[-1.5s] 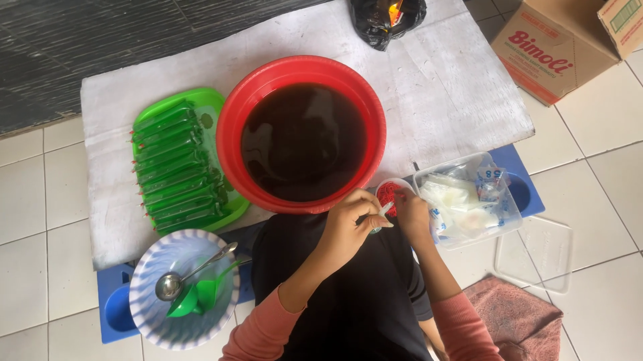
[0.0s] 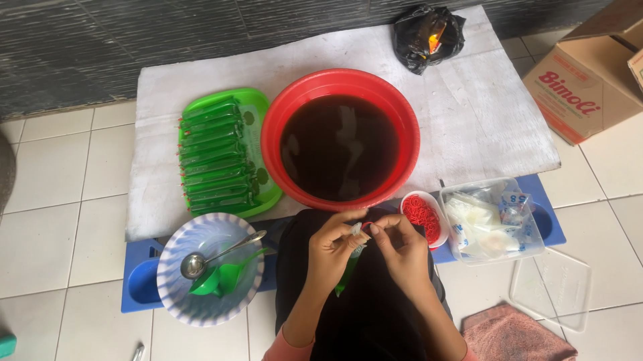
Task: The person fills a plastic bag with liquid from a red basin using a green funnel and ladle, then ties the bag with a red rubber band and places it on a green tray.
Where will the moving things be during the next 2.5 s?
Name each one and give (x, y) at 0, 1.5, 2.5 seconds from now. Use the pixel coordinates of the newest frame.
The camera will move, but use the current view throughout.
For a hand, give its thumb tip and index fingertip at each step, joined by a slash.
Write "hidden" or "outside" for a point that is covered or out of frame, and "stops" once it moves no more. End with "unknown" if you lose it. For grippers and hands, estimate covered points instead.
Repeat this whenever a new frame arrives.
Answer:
small plastic bag of green liquid: (352, 261) (366, 256) (376, 310)
red rubber band: (367, 227) (349, 267) hidden
left hand: (368, 232)/(367, 237) (347, 235)/(359, 238) (372, 276)/(370, 285)
right hand: (371, 227)/(375, 226) (359, 273)/(363, 307) (335, 326)/(335, 336)

